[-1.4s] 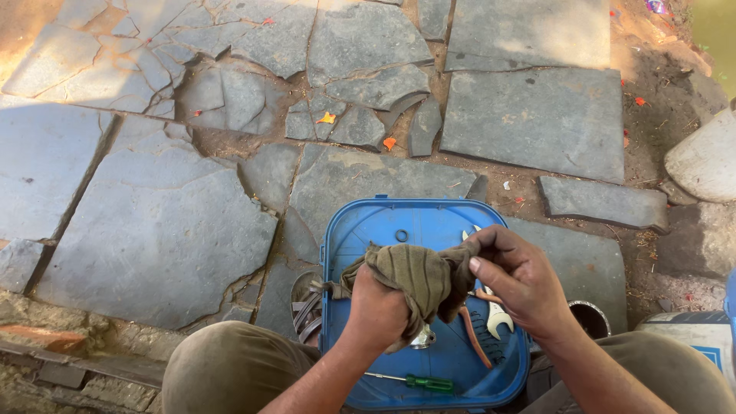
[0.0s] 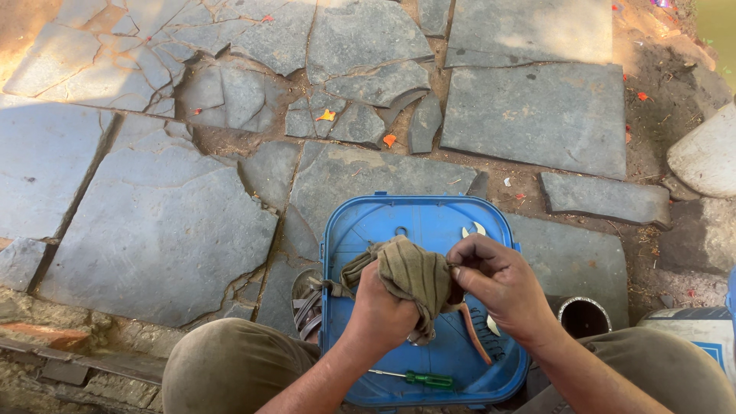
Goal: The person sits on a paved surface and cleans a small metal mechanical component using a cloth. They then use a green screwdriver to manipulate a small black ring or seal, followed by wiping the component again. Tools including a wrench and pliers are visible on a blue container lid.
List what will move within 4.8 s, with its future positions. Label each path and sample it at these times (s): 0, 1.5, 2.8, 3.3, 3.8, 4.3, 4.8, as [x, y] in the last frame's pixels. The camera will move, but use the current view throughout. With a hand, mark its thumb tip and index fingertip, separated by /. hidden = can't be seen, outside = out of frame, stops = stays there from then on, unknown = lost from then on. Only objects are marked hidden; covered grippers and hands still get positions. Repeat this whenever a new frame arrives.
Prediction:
left hand: [423, 285]/[428, 277] [424, 284]/[428, 277] [433, 291]/[430, 277] [431, 285]/[431, 272] [442, 291]/[439, 279] [432, 289]/[430, 273] [434, 287]/[436, 270]

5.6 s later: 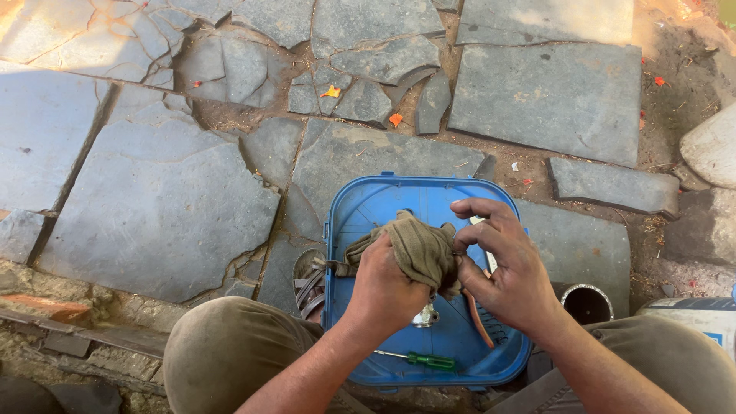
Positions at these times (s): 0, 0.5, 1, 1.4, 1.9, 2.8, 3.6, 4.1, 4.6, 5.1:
small black ring seal: [457, 253] [454, 253] [452, 254] [446, 243] hidden hidden [443, 239] [444, 239] [444, 239] [430, 225]
left hand: [434, 267]/[439, 251] [441, 277]/[445, 254] [428, 263]/[430, 256] [415, 260]/[423, 250] [433, 271]/[437, 252] [430, 267]/[431, 254] [433, 272]/[432, 255] [434, 271]/[433, 256] [428, 264]/[428, 252] [404, 252]/[419, 236]
right hand: [466, 263]/[462, 247] [457, 263]/[456, 248] [457, 263]/[458, 248] [449, 254]/[448, 248] [448, 259]/[450, 244] [450, 247]/[450, 234] [448, 245]/[442, 237] [448, 245]/[442, 237] [451, 243]/[443, 235] [473, 232]/[469, 219]

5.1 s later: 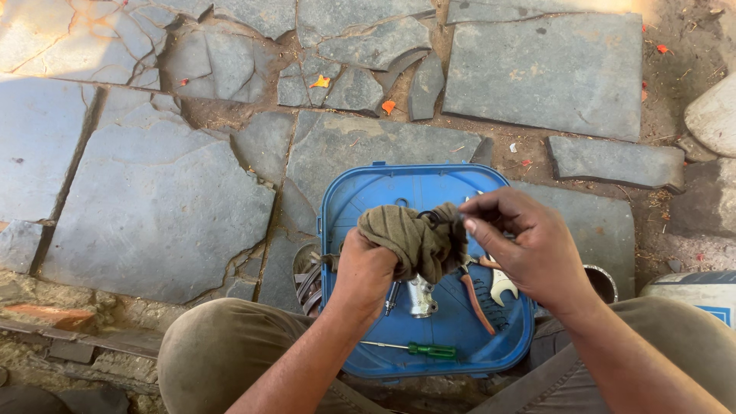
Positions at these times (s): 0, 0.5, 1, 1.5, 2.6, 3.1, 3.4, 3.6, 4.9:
small black ring seal: [428, 219] [436, 228] [436, 229] [440, 232] [441, 237] [439, 232] [442, 237] stops
left hand: [403, 247]/[417, 230] [414, 250]/[424, 234] [414, 254]/[422, 243] [413, 256]/[424, 243] [420, 261]/[427, 249] [419, 256]/[427, 245] [421, 259]/[429, 248] [423, 258]/[429, 248] [427, 260]/[434, 252]
right hand: [471, 224]/[467, 211] [454, 233]/[445, 232] [451, 232]/[443, 232] [450, 243]/[448, 223] [452, 243]/[442, 229] [450, 243]/[450, 223] [453, 241]/[449, 228] [453, 241]/[444, 225] [456, 242]/[446, 232]

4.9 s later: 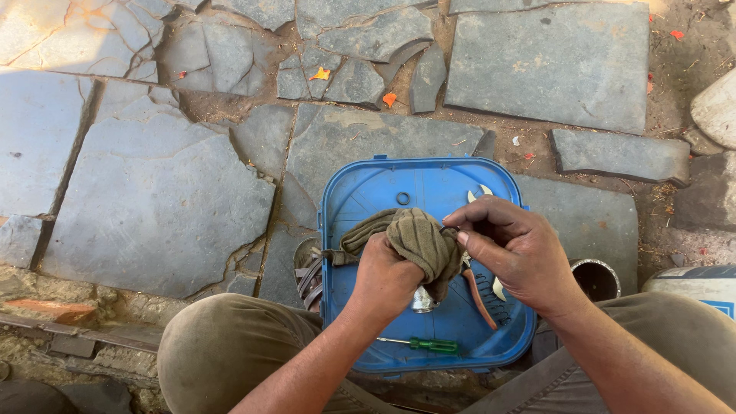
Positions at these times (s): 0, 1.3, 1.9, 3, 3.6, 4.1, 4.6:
olive green cloth: [415, 241] [413, 240] [415, 240] [412, 240] [417, 243] [378, 230] [378, 230]
left hand: [433, 255]/[439, 246] [430, 246]/[433, 240] [431, 249]/[436, 241] [425, 248]/[434, 235] [410, 256]/[409, 246] [415, 222]/[430, 219] [430, 233]/[442, 239]

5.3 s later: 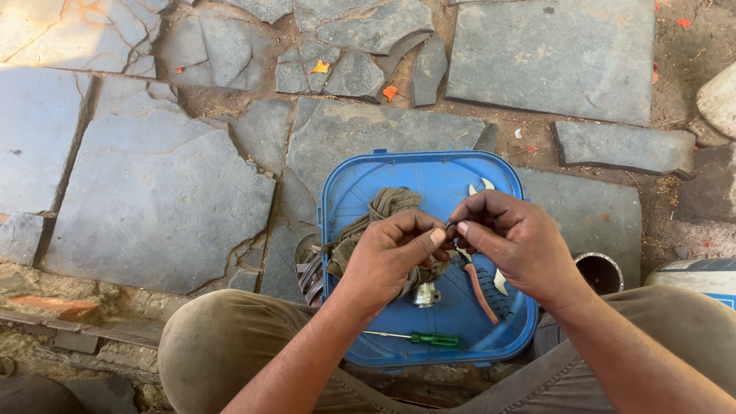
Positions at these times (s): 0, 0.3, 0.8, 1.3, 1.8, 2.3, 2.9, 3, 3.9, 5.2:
olive green cloth: [379, 225] [379, 225] [379, 225] [379, 225] [379, 225] [379, 225] [379, 225] [379, 225] [409, 249] [386, 235]
small black ring seal: [451, 230] [451, 232] [449, 230] [450, 232] [446, 231] [432, 207] [411, 172] [403, 168] hidden [415, 263]
green-handled screwdriver: [414, 337] [414, 337] [414, 337] [414, 337] [414, 337] [414, 337] [428, 335] [435, 306] [475, 264] [473, 298]
left hand: [439, 233]/[446, 236] [441, 239]/[448, 238] [438, 234]/[444, 239] [439, 238]/[441, 237] [436, 232]/[437, 234] [426, 206]/[426, 204] [399, 171]/[409, 169] [392, 165]/[401, 164] [399, 224]/[395, 224] [405, 256]/[414, 261]
right hand: [465, 226]/[456, 221] [461, 228]/[456, 224] [462, 229]/[454, 225] [461, 226]/[457, 229] [458, 223]/[454, 227] [428, 324]/[428, 306] [425, 342]/[423, 326] [430, 319]/[422, 301] [483, 277]/[473, 256] [478, 313]/[478, 285]

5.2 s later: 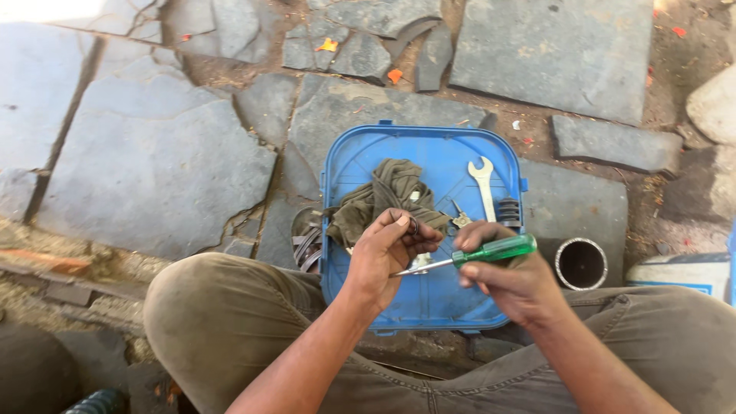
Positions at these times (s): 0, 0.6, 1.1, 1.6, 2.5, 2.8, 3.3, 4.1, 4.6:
small black ring seal: [411, 225] [434, 237] [436, 248] [438, 245] [438, 247] stops
green-handled screwdriver: [466, 256] [539, 233] [533, 232] [528, 233] [525, 236] stops
left hand: [402, 218]/[410, 223] [426, 234]/[426, 235] [434, 245]/[440, 243] [433, 240]/[441, 245] [437, 244]/[438, 253] stops
right hand: [470, 271]/[471, 246] [513, 246]/[511, 231] [503, 240]/[504, 228] [499, 242]/[501, 229] [495, 244]/[497, 232] [490, 250]/[492, 236] stops

